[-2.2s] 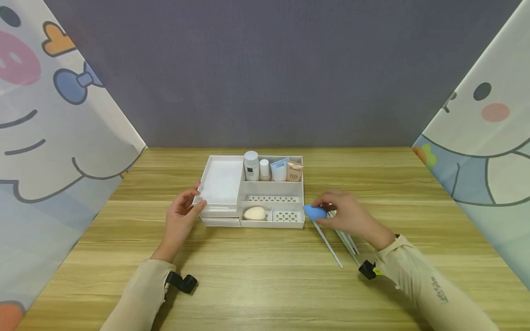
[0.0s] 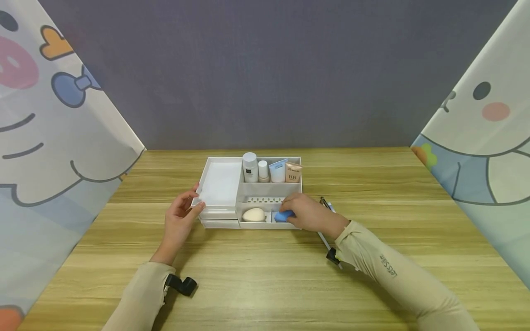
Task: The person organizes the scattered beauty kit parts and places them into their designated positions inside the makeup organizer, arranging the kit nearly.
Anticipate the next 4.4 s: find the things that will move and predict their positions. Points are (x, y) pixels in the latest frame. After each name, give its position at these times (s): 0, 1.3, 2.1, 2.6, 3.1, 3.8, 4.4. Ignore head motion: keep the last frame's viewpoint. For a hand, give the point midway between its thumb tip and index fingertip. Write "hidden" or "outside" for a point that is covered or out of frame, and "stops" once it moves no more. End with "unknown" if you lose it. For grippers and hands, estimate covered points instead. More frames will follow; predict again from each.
light blue makeup brush with white bristles: (324, 240) (324, 240) (325, 241) (323, 241) (323, 238) (324, 236) (320, 226)
right hand: (282, 220) (307, 212) (318, 236) (319, 239) (319, 239) (322, 232) (318, 222)

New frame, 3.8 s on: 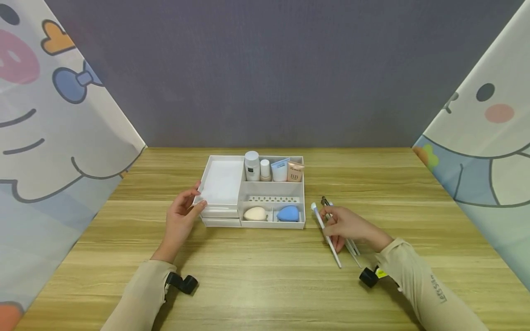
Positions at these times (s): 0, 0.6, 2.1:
light blue makeup brush with white bristles: (326, 235) (322, 226) (267, 202)
right hand: (323, 232) (320, 222) (265, 196)

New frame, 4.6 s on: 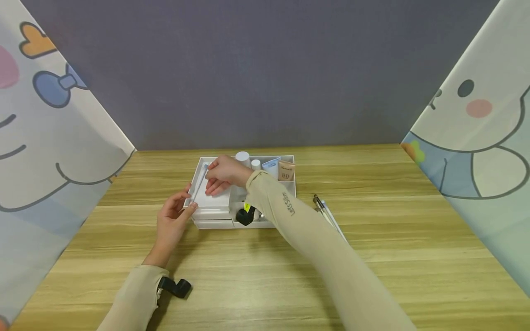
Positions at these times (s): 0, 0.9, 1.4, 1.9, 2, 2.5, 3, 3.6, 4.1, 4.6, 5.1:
right hand: (201, 176) (202, 171) (213, 175) (241, 179) (247, 180) (274, 187) (298, 198) (318, 214) (325, 222) (321, 226) (320, 229)

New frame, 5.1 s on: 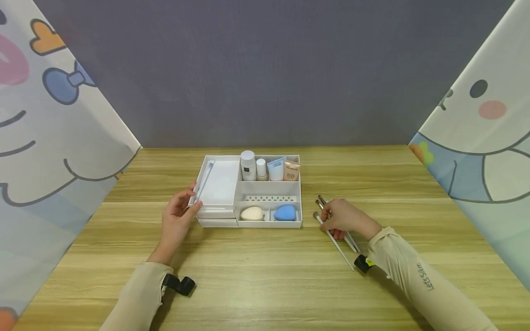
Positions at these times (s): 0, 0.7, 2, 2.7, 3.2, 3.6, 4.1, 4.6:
pale green makeup brush: (334, 240) (332, 238) (310, 227) (283, 223) (269, 214) (254, 198) (240, 186) (228, 174)
right hand: (325, 230) (323, 226) (303, 206) (277, 204) (263, 193) (252, 179) (241, 167) (230, 156)

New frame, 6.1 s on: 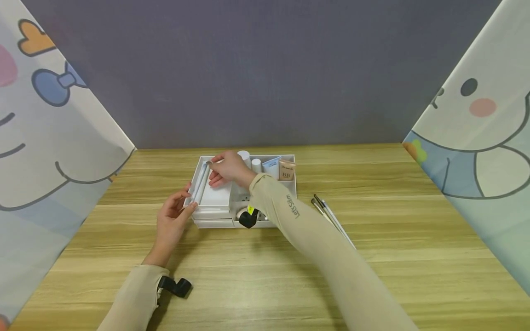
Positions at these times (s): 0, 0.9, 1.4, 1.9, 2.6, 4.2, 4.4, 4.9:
right hand: (204, 164) (205, 166) (224, 175) (255, 180) (302, 191) (321, 223) stops

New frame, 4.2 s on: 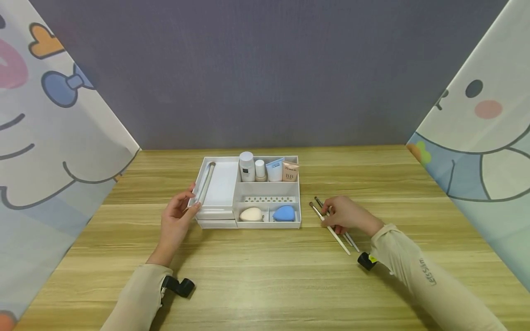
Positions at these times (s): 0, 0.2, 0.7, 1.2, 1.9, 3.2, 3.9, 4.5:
white makeup brush with brown bristles: (330, 228) (328, 229) (328, 230) (328, 226) (321, 216) (290, 199) (265, 189) (245, 184)
right hand: (324, 224) (322, 225) (321, 225) (322, 220) (316, 209) (284, 190) (258, 181) (239, 176)

